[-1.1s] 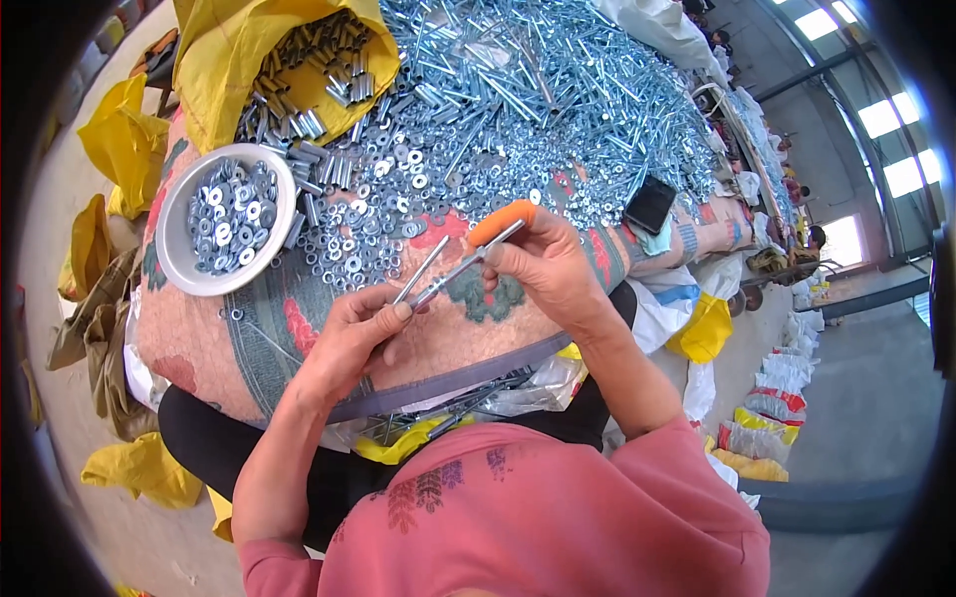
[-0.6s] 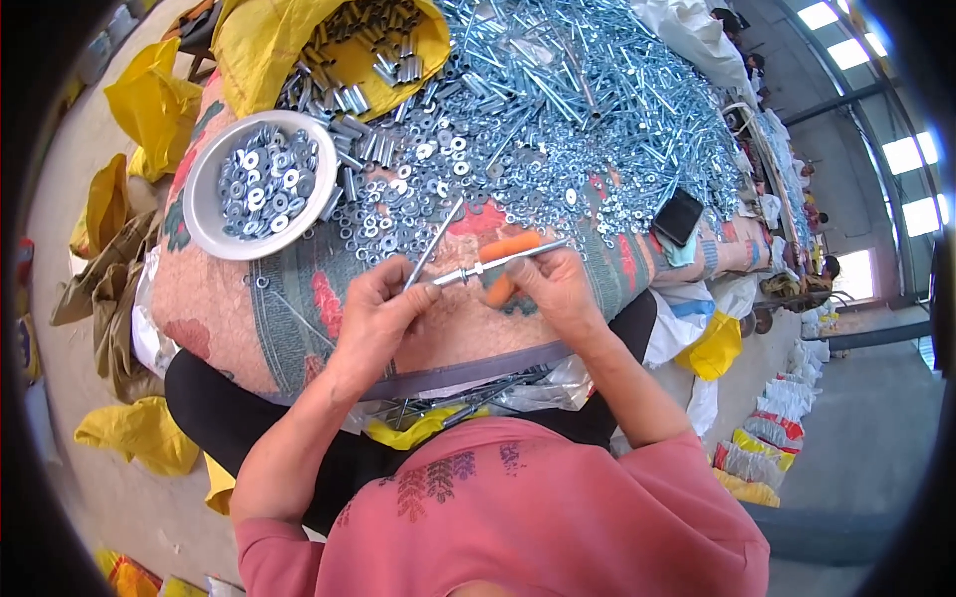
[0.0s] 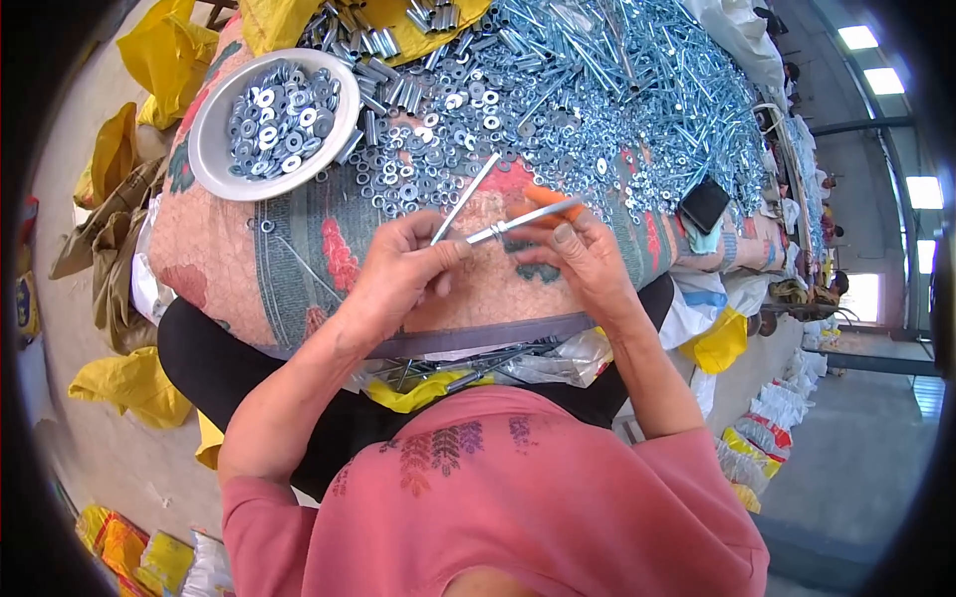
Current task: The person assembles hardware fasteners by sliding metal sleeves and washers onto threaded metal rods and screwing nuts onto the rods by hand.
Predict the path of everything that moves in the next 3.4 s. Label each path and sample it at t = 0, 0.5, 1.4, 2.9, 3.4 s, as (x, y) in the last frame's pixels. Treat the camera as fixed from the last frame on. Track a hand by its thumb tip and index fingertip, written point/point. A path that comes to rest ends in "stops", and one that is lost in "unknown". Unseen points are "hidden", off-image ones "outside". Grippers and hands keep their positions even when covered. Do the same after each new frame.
threaded rod with sleeve and washers: (518, 222) (530, 264) (494, 344) stops
bare threaded metal rod: (465, 200) (499, 263) (495, 219) (509, 240) (512, 243)
left hand: (472, 252)/(462, 254) (477, 285)/(462, 273) (475, 252)/(472, 273) (480, 269)/(479, 282) (478, 268)/(472, 279)
right hand: (550, 229)/(521, 209) (525, 265)/(513, 264) (620, 183)/(622, 176) (560, 202)/(558, 195) (554, 217)/(546, 207)

